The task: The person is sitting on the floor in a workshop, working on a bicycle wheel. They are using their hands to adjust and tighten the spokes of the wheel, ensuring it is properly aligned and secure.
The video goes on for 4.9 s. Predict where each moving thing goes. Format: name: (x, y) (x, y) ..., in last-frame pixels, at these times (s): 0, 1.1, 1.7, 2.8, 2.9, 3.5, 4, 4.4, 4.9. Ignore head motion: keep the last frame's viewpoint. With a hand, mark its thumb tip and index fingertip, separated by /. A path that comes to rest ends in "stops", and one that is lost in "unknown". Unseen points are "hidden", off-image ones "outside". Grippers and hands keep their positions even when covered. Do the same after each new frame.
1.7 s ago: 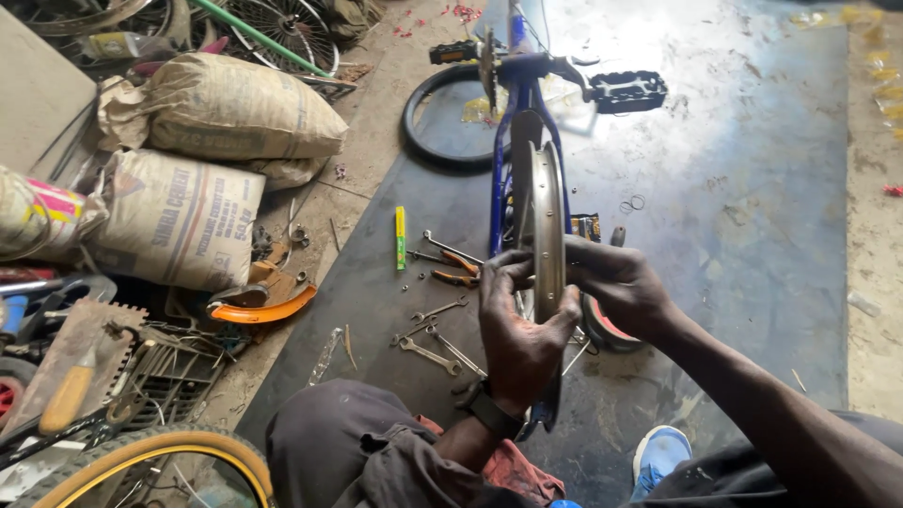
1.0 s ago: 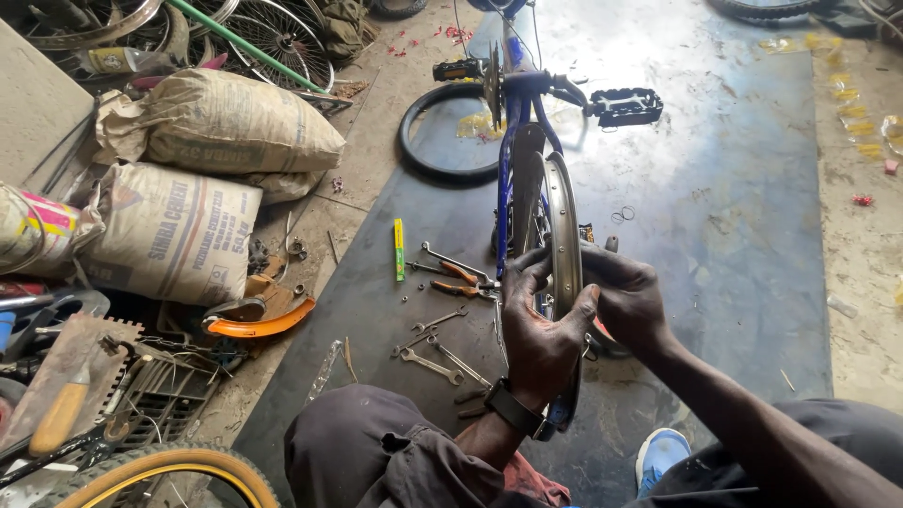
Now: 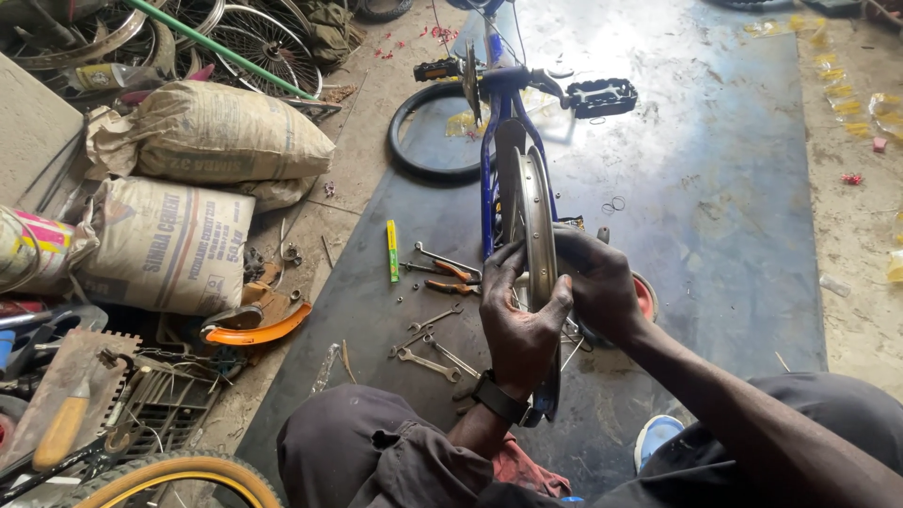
silver spoked bicycle wheel: (536, 257) (535, 260) (538, 259) (557, 271) (565, 268) (579, 264) (567, 264) stops
blue bicycle frame: (504, 102) (504, 102) (504, 102) (532, 107) (539, 107) (548, 114) (547, 117) (551, 118) (556, 113)
left hand: (567, 281)/(537, 248) (566, 279)/(542, 240) (565, 276)/(543, 243) (573, 272)/(548, 247) (570, 268)/(544, 243) (574, 220)/(557, 202) (567, 196)/(557, 190) (565, 194)/(558, 190) (555, 204)/(546, 197)
right hand: (544, 265)/(530, 233) (532, 271)/(541, 231) (538, 256)/(532, 231) (546, 250)/(542, 229) (546, 245)/(545, 225) (548, 210)/(540, 192) (536, 195)/(531, 176) (534, 194)/(528, 178) (532, 207)/(535, 192)

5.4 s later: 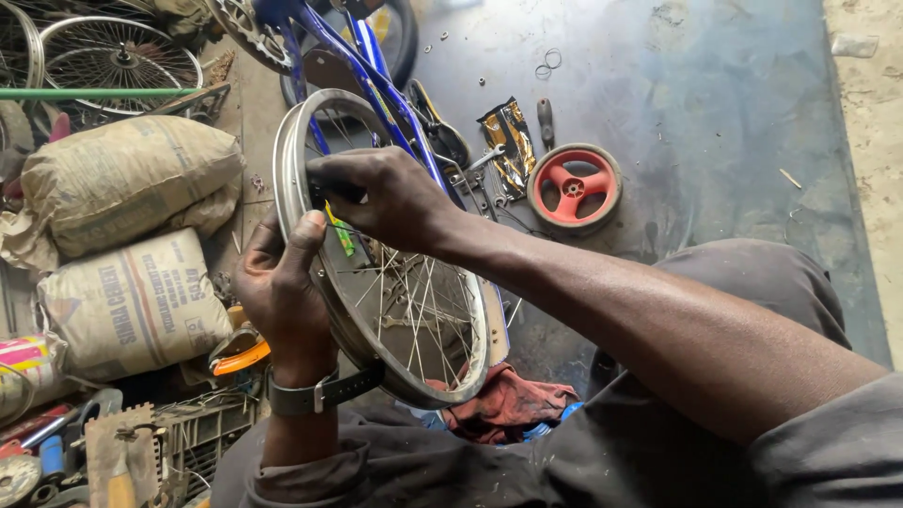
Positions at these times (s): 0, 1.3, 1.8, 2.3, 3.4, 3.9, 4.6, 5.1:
silver spoked bicycle wheel: (384, 251) (340, 268) (338, 261) (315, 260) (320, 251) (296, 259) (310, 264) (315, 268)
blue bicycle frame: (310, 28) (261, 48) stops
left hand: (330, 211)/(311, 190) (319, 238)/(268, 193) (316, 253)/(262, 205) (356, 313)/(269, 257) (338, 300)/(279, 271) (332, 302)/(291, 285) (340, 300)/(274, 252) (338, 306)/(254, 250)
right hand: (328, 196)/(311, 186) (322, 210)/(280, 198) (338, 213)/(316, 178) (346, 263)/(316, 241) (343, 242)/(322, 231) (304, 278)/(271, 253) (313, 269)/(302, 243) (325, 258)/(308, 246)

